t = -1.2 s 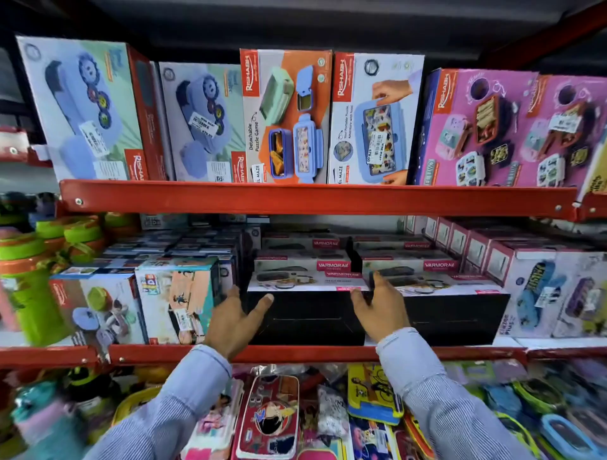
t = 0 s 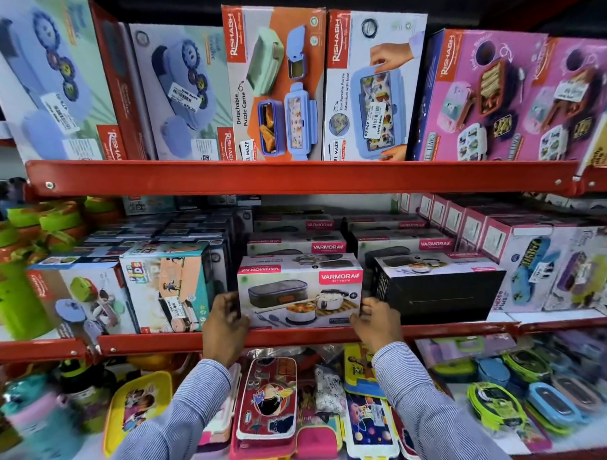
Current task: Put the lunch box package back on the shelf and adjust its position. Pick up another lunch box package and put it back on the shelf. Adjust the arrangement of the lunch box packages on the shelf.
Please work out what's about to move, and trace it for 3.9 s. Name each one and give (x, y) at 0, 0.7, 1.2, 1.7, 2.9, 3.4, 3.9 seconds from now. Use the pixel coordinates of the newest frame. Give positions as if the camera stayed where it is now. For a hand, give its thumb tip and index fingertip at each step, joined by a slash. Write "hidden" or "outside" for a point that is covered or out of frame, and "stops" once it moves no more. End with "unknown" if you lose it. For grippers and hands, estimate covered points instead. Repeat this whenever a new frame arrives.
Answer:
Varmora lunch box package: (439, 288) (439, 288) (468, 280) (437, 278) (437, 290) stops
left hand: (248, 321)/(240, 300) (394, 299)/(369, 282) (433, 265)/(411, 273) (390, 303)/(377, 281) (360, 319)/(362, 305) (259, 322)/(228, 296) (256, 315)/(236, 291)
right hand: (352, 317)/(353, 309) (491, 289)/(509, 281) (531, 272)/(514, 273) (489, 301)/(490, 283) (491, 318)/(496, 301) (347, 319)/(366, 292) (347, 327)/(364, 303)

